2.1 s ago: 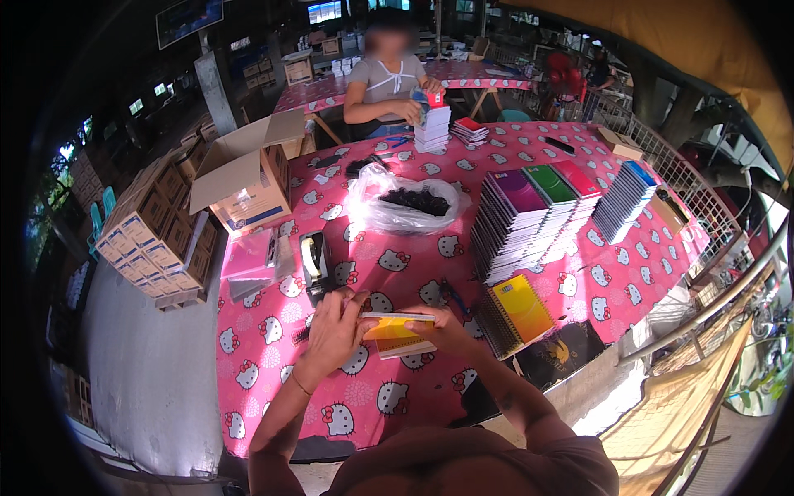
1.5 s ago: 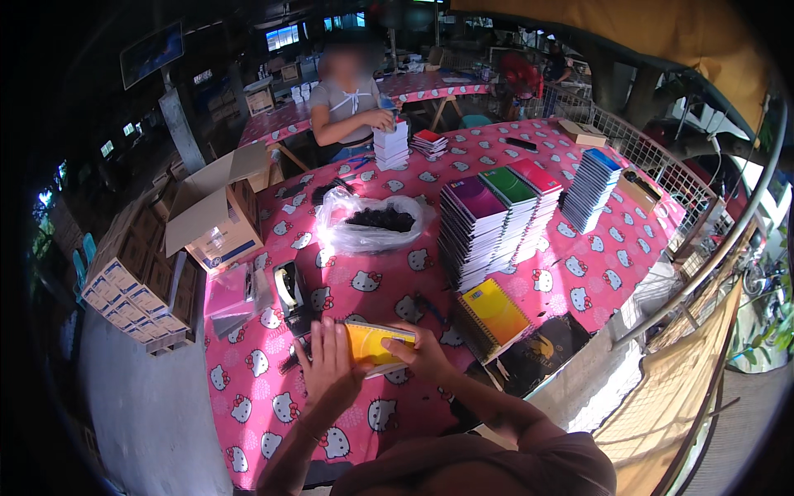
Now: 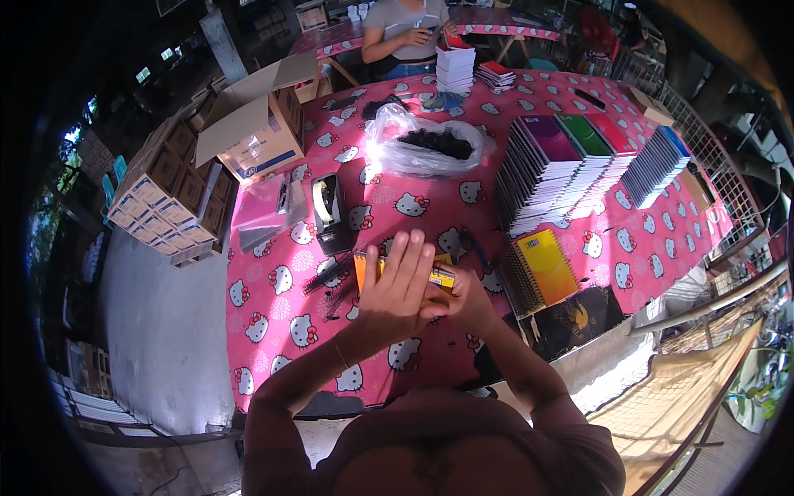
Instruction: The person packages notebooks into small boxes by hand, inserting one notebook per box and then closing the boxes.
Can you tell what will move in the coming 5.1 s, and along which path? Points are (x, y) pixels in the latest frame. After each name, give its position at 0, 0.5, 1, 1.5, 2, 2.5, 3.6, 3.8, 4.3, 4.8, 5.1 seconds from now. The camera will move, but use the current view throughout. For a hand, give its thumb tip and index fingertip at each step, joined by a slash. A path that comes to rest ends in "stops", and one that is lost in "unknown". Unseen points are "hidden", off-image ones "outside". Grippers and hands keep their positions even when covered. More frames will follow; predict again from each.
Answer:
yellow notebook: (404, 273) (422, 278) (449, 308) (496, 315) (539, 297) (542, 265) stops
black spiral coil: (399, 262) (433, 278) (468, 296) (504, 313) (516, 289) (525, 272) stops
black spiral coil: hidden hidden hidden hidden hidden hidden hidden hidden (358, 288) (354, 271) (352, 273)
left hand: (444, 314)/(427, 262) (446, 302)/(441, 263) (476, 317)/(479, 296) (508, 323)/(518, 309) (537, 309)/(560, 293) (522, 300)/(535, 289) (354, 289)/(347, 277) (355, 291)/(347, 277) (375, 287)/(374, 274) (380, 280)/(379, 265) (383, 284)/(382, 268)
right hand: (421, 290)/(416, 272) (434, 294)/(428, 278) (455, 318)/(453, 308) (533, 317)/(528, 305) (564, 298)/(571, 279) (546, 301)/(560, 260) (433, 277)/(434, 259) (433, 278)/(431, 266) (436, 280)/(432, 268) stops

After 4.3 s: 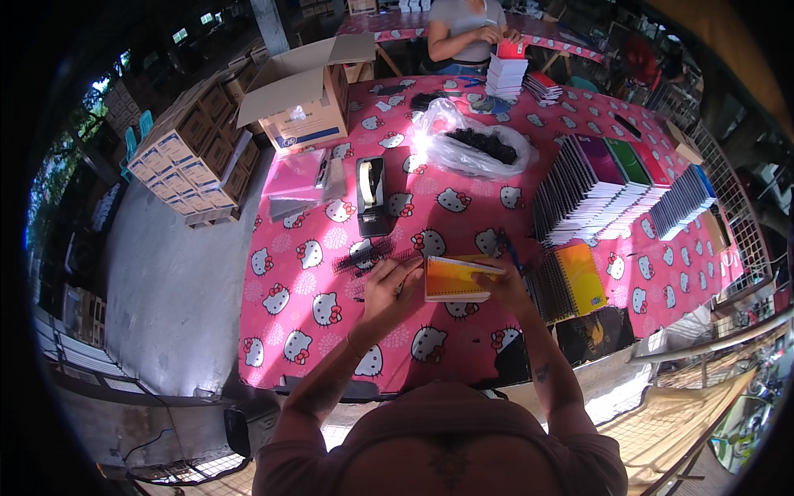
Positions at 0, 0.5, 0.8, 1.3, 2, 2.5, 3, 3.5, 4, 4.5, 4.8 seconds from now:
yellow notebook: (463, 274) (464, 274) (462, 277) (458, 278) (458, 275) (457, 270) (453, 261) (447, 262) (461, 257) (479, 287) (557, 293)
black spiral coil: (399, 273) (400, 255) (399, 256) (415, 243) (440, 246) (450, 246) (445, 240) (444, 246) (461, 249) (515, 269) (555, 283)
left hand: (417, 274)/(418, 262) (425, 268)/(426, 253) (429, 272)/(429, 256) (453, 292)/(428, 246) (460, 309)/(447, 258) (477, 313)/(468, 255) (481, 311)/(478, 260) (477, 309)/(476, 266) (472, 267)/(478, 256) (489, 295)/(504, 285) (573, 290)/(580, 266)
right hand: (473, 277)/(470, 265) (474, 277)/(470, 265) (472, 280)/(468, 268) (471, 281)/(468, 266) (466, 286)/(462, 267) (465, 285)/(463, 267) (468, 275)/(465, 265) (461, 270)/(460, 261) (486, 271)/(486, 257) (512, 296)/(516, 292) (575, 302)/(585, 274)

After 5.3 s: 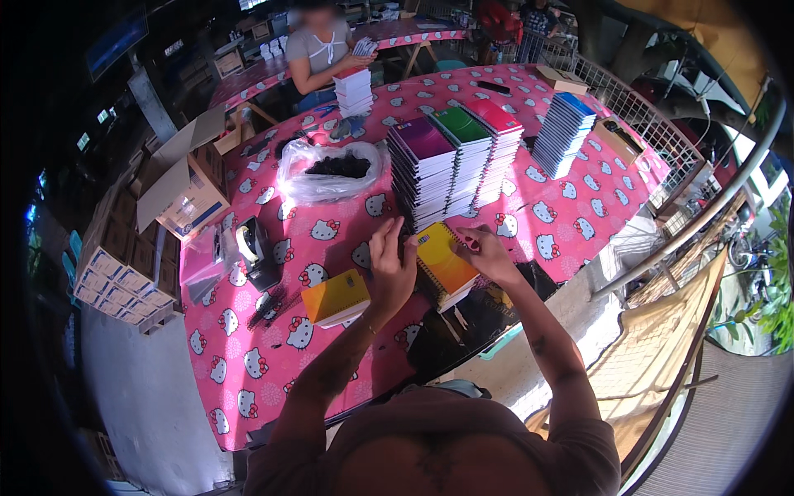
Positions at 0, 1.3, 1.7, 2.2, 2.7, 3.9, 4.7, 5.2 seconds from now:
yellow notebook: (335, 296) (332, 296) (330, 297) (336, 296) (333, 297) (319, 300) (317, 290) (317, 287)
black spiral coil: hidden hidden (274, 285) (281, 309) (273, 297) (293, 284) (307, 279) (308, 277)
left hand: (421, 247)/(401, 225) (289, 299)/(284, 285) (290, 307)/(284, 294) (298, 308)/(293, 298) (300, 302)/(298, 292) (336, 318)/(304, 275) (340, 315)/(307, 275) (350, 322)/(326, 281)
right hand: (455, 248)/(459, 227) (349, 292)/(348, 272) (350, 294)/(346, 280) (352, 296)/(346, 287) (351, 297)/(345, 287) (332, 303)/(328, 289) (333, 295)/(332, 280) (332, 291)/(326, 282)

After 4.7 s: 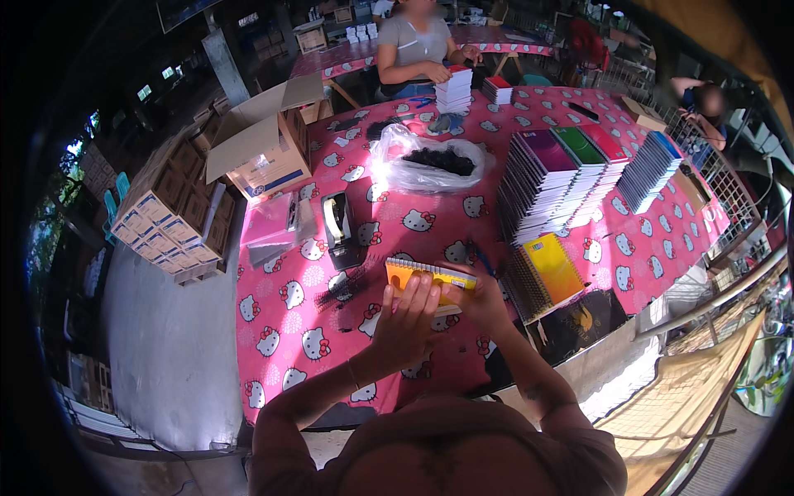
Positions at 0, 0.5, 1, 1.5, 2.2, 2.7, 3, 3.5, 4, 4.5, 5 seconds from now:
yellow notebook: (429, 281) (422, 278) (425, 285) (429, 286) (551, 244) (552, 269) stops
black spiral coil: (424, 268) (421, 266) (426, 275) (429, 279) (535, 256) (535, 276) stops
left hand: (445, 311)/(421, 264) (451, 320)/(435, 273) (441, 286)/(436, 269) (441, 288)/(440, 278) (533, 280)/(547, 267) (513, 304)/(522, 290) (432, 316)/(437, 302) (378, 281)/(375, 268) (371, 289)/(372, 275) (391, 292)/(390, 282) (399, 288)/(396, 274)
right hand: (441, 289)/(439, 273) (434, 285)/(428, 274) (434, 293)/(430, 274) (457, 287)/(453, 277) (574, 280)/(581, 252) (570, 298)/(581, 259) (533, 317)/(540, 281) (446, 293)/(447, 282) (445, 293)/(439, 283) stops

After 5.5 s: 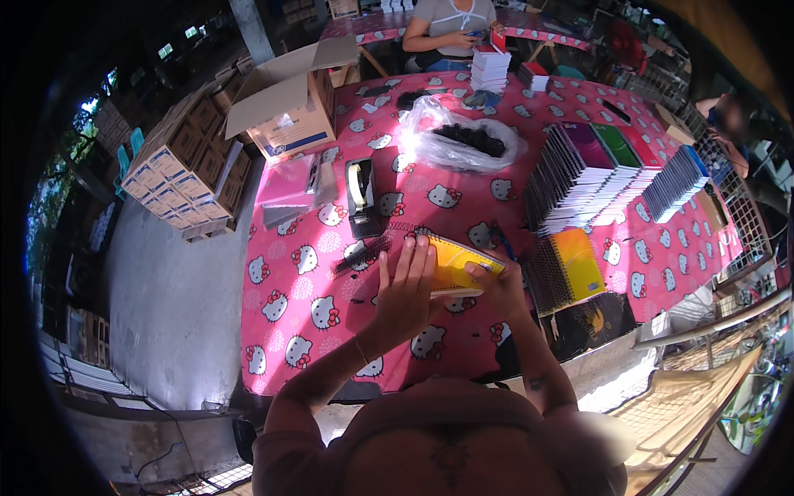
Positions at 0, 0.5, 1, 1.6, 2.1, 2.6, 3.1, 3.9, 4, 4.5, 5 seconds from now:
black spiral coil: (416, 232) (422, 248) (438, 251) (446, 258) (444, 254) (446, 251) (448, 252) (451, 255) (448, 250) (455, 245) (455, 254)
left hand: (448, 289)/(424, 243) (439, 274)/(418, 222) (455, 277)/(437, 221) (473, 292)/(464, 241) (454, 265)/(453, 254) (458, 266)/(461, 253) (451, 254)/(452, 245) (466, 283)/(462, 248) (475, 309)/(465, 259) (486, 301)/(476, 249) (469, 265)/(471, 253)
right hand: (466, 270)/(465, 257) (453, 275)/(450, 262) (453, 277)/(452, 260) (450, 281)/(448, 263) (453, 270)/(448, 257) (452, 270)/(449, 262) (454, 275)/(450, 270) (461, 277)/(458, 272) (460, 275)/(460, 268) (464, 271)/(464, 265) (458, 270)/(455, 260)

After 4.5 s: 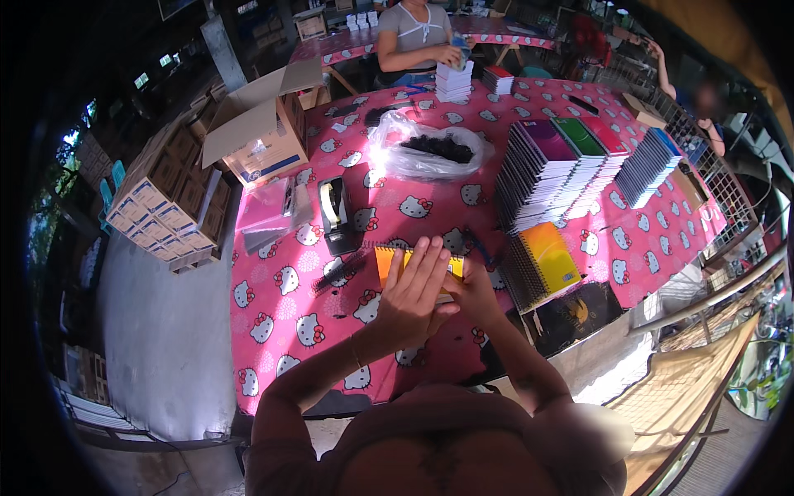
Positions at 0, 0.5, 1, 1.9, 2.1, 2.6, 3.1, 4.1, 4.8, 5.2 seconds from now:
yellow notebook: (421, 270) (422, 270) (425, 271) (570, 258) (552, 257) stops
yellow notebook: hidden hidden (444, 282) (444, 282) (444, 282) (437, 279) (437, 278) (428, 278) stops
black spiral coil: (417, 250) (423, 260) (425, 262) (591, 245) (570, 251) stops
black spiral coil: hidden hidden hidden hidden hidden hidden hidden (371, 287) (370, 267) (383, 251)
left hand: (456, 302)/(440, 253) (440, 270)/(441, 258) (439, 273)/(439, 264) (556, 228)/(558, 207) (543, 227)/(546, 213) (431, 297)/(434, 285) (413, 259)/(407, 249) (388, 289)/(386, 278) (396, 280)/(396, 269) (417, 296)/(395, 256)
right hand: (434, 276)/(435, 270) (432, 277)/(428, 268) (460, 270)/(457, 262) (567, 242)/(564, 213) (556, 241)/(554, 223) (561, 242)/(564, 221) (449, 278)/(452, 253) (443, 281)/(437, 272) (445, 280)/(437, 270) (442, 277)/(436, 265)

